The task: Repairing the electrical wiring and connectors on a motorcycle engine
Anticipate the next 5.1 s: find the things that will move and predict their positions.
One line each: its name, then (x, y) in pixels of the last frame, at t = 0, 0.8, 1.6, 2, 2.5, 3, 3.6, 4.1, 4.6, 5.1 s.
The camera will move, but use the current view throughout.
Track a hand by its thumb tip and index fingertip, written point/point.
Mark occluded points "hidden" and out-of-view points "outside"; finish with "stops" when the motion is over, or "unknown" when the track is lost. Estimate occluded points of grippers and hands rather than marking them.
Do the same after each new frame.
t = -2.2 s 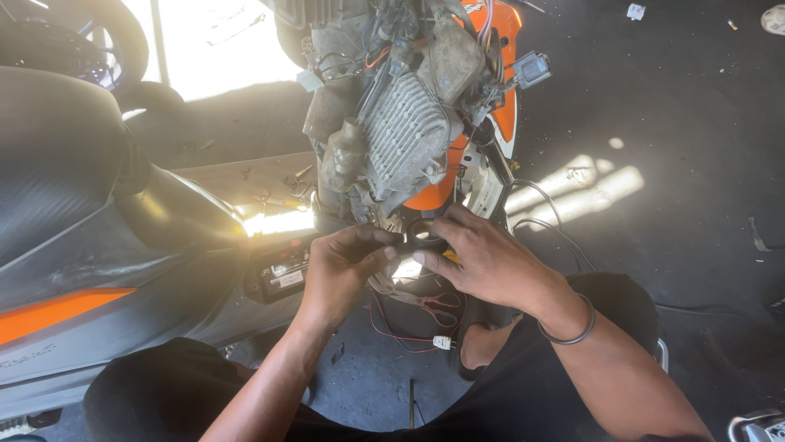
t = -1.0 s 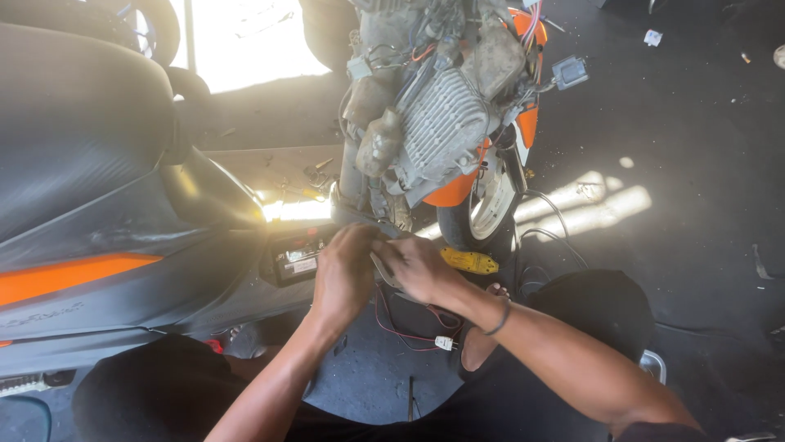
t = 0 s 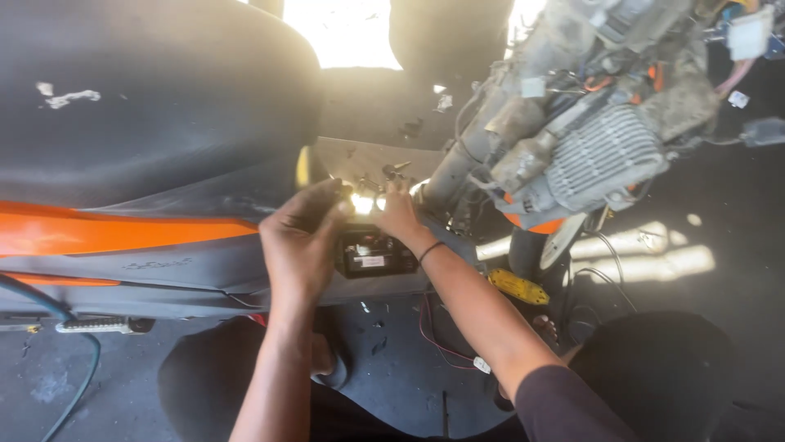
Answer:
small black and grey connector housing: (345, 192) (435, 242) (552, 123) (547, 107) (550, 106) (564, 107) (568, 110) (562, 129) (559, 124) (577, 89)
thin wires with metal terminals: hidden hidden hidden (563, 91) (570, 90) (579, 90) stops
left hand: (348, 205)/(343, 183) (432, 246)/(423, 228) (553, 121)/(552, 112) (542, 104)/(548, 107) (549, 102)/(553, 98) (563, 108)/(565, 102) (567, 110)/(572, 103) (561, 130)/(561, 128) (558, 124)/(562, 114) (578, 83)/(570, 82)
right hand: (369, 205)/(379, 190) (439, 252)/(439, 219) (604, 108)/(594, 73) (576, 82)/(592, 105) (587, 83)/(596, 80) (597, 79)/(604, 84) (591, 97)/(599, 92) (599, 87)/(602, 83) (600, 86)/(604, 84) (596, 88)/(597, 84)

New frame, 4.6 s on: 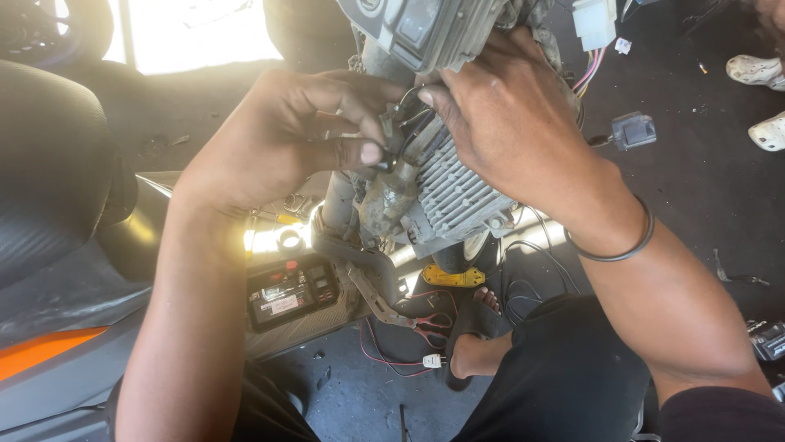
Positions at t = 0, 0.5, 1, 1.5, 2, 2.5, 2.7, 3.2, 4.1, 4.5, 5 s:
small black and grey connector housing: (383, 160) (401, 105) (399, 112) (405, 105) (400, 108) (400, 111) (400, 109) (401, 109) (396, 99) (398, 97) (388, 98)
thin wires with metal terminals: (416, 106) (414, 102) (412, 96) (426, 97) (421, 97) (418, 96) (418, 95) (418, 96) (411, 93) (416, 88) (406, 118)
left hand: (382, 159)/(382, 146) (398, 99)/(392, 96) (393, 98)/(387, 101) (398, 99)/(399, 95) (395, 102)/(386, 100) (388, 107)/(397, 94) (390, 102)/(397, 92) (387, 100)/(396, 93) (376, 121)/(384, 95) (392, 104)/(390, 97) (394, 109)/(385, 87)
right hand: (433, 92)/(438, 89) (430, 95)/(431, 90) (429, 93)/(430, 87) (418, 126)/(407, 88) (414, 118)/(404, 88) (414, 117)/(400, 76) (415, 116)/(400, 74) (415, 114)/(399, 71) (398, 110)/(397, 98) (415, 101)/(429, 100) (408, 105)/(414, 103)

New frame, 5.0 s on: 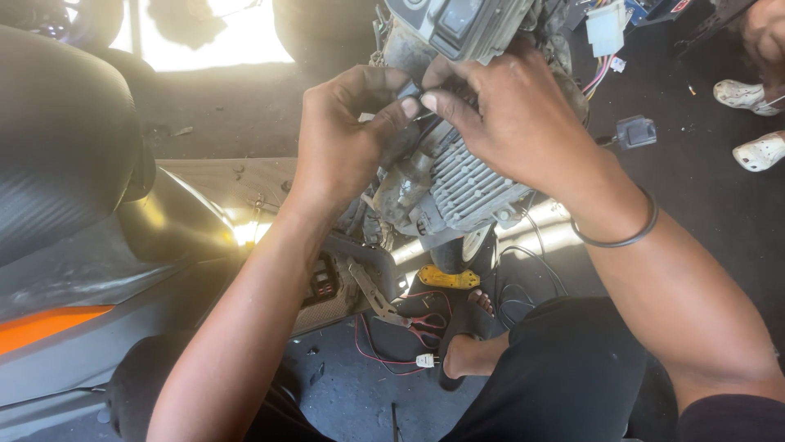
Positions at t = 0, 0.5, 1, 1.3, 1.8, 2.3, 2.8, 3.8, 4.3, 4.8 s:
small black and grey connector housing: (410, 91) (408, 84) (430, 106) (430, 100) (417, 105) (416, 106) (413, 99) (408, 94) (418, 86) (402, 84)
thin wires with metal terminals: (426, 110) (422, 114) (438, 102) (438, 94) (441, 96) (436, 94) (440, 84) (437, 78) (436, 90) (420, 94)
left hand: (416, 101)/(407, 81) (407, 86)/(413, 87) (428, 106)/(422, 97) (429, 103)/(423, 88) (438, 113)/(421, 92) (441, 116)/(420, 93) (437, 109)/(416, 83) (429, 107)/(415, 85) (419, 91)/(409, 94) (413, 95)/(401, 70)
right hand: (429, 98)/(434, 97) (434, 101)/(435, 99) (439, 94)/(439, 89) (446, 91)/(442, 94) (445, 111)/(442, 85) (452, 110)/(434, 84) (447, 105)/(438, 80) (430, 94)/(424, 71) (417, 98)/(423, 79) (427, 100)/(430, 95)

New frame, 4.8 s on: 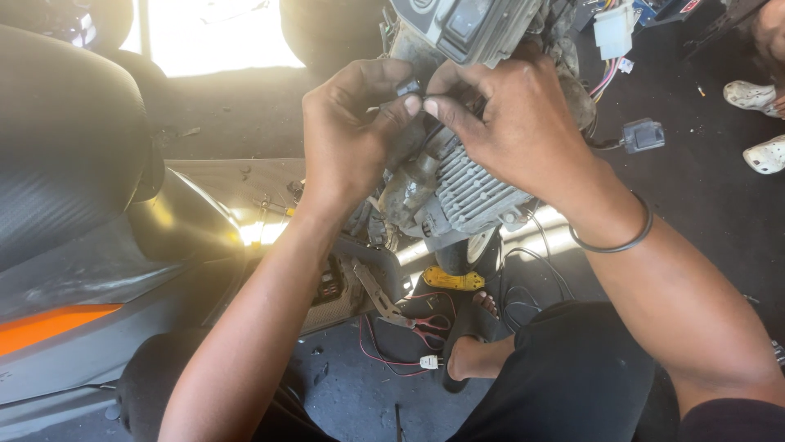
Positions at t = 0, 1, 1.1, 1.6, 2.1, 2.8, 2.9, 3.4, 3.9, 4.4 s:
small black and grey connector housing: (408, 87) (426, 108) (420, 106) (414, 104) (424, 95) (422, 95) (416, 105) (414, 113) stops
thin wires with metal terminals: (426, 97) (437, 96) (437, 95) (443, 84) (433, 96) (441, 96) stops
left hand: (419, 98)/(408, 74) (440, 122)/(424, 90) (438, 118)/(417, 97) (437, 111)/(419, 94) (429, 110)/(427, 75) (443, 107)/(411, 86) (449, 121)/(420, 85) (431, 122)/(432, 96) (422, 120)/(415, 94) (433, 122)/(420, 101)
right hand: (433, 103)/(436, 98) (450, 95)/(437, 94) (449, 87)/(431, 86) (440, 100)/(430, 81) (436, 100)/(439, 104) (446, 104)/(443, 107) (446, 92)/(439, 101) (424, 126)/(445, 104) (434, 121)/(433, 85) (433, 121)/(429, 99)

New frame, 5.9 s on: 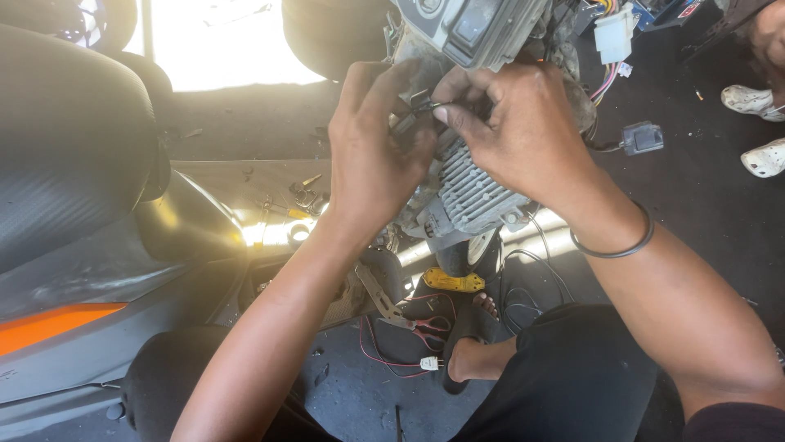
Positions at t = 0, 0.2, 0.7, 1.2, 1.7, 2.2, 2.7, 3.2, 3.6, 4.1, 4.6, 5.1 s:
small black and grey connector housing: (415, 110) (416, 103) (419, 99) (431, 118) (435, 117) (434, 121) (417, 116) (414, 103) (414, 102) (410, 99) (407, 96) (411, 93)
thin wires with metal terminals: (437, 106) (433, 103) hidden hidden hidden hidden (448, 102) (445, 85) (444, 83) (435, 92) (425, 100) (426, 113)
left hand: (416, 126)/(419, 64) (419, 119)/(418, 89) (432, 115)/(421, 106) (446, 133)/(432, 109) (447, 134)/(434, 108) (448, 141)/(426, 121) (439, 129)/(426, 111) (433, 120)/(415, 99) (423, 117)/(415, 96) (430, 94)/(414, 69) (418, 102)/(416, 82) (424, 107)/(418, 77)
right hand: (441, 111)/(441, 107) (439, 108)/(438, 104) (446, 102)/(445, 106) (445, 101)/(445, 102) (447, 98)/(450, 102) (448, 107)/(441, 109) (439, 119)/(433, 96) (442, 104)/(442, 94) (437, 98)/(445, 91) (428, 107)/(454, 121) (430, 109)/(437, 106) (433, 107)/(433, 114)

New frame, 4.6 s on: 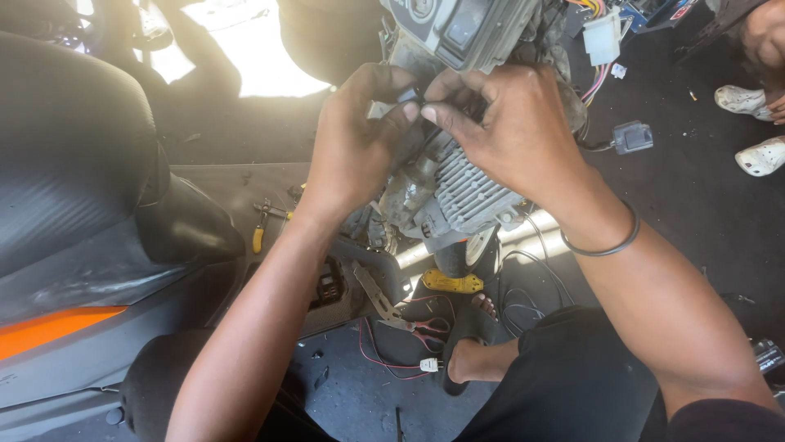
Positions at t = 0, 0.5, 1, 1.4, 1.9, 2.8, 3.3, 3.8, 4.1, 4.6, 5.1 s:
small black and grey connector housing: (402, 99) (406, 96) (417, 99) (428, 107) (415, 96) (430, 107) (424, 105) (413, 107) (413, 108) (411, 108) (409, 114)
thin wires with metal terminals: (421, 103) (422, 115) (425, 113) (430, 106) (436, 96) (446, 98) (442, 96) (441, 90) (440, 92) (441, 87) (432, 100)
left hand: (414, 105)/(411, 85) (419, 110)/(413, 80) (421, 102)/(419, 85) (423, 108)/(421, 96) (407, 97)/(411, 87) (426, 111)/(426, 96) (438, 120)/(418, 99) (435, 122)/(413, 98) (425, 120)/(415, 102) (429, 122)/(413, 96) (412, 122)/(417, 105)
right hand: (425, 111)/(432, 109) (429, 110)/(429, 116) (433, 117)/(433, 114) (442, 103)/(432, 112) (445, 111)/(449, 83) (447, 107)/(433, 99) (437, 113)/(426, 95) (431, 105)/(427, 85) (436, 107)/(424, 82) (436, 110)/(426, 89) (430, 113)/(427, 105)

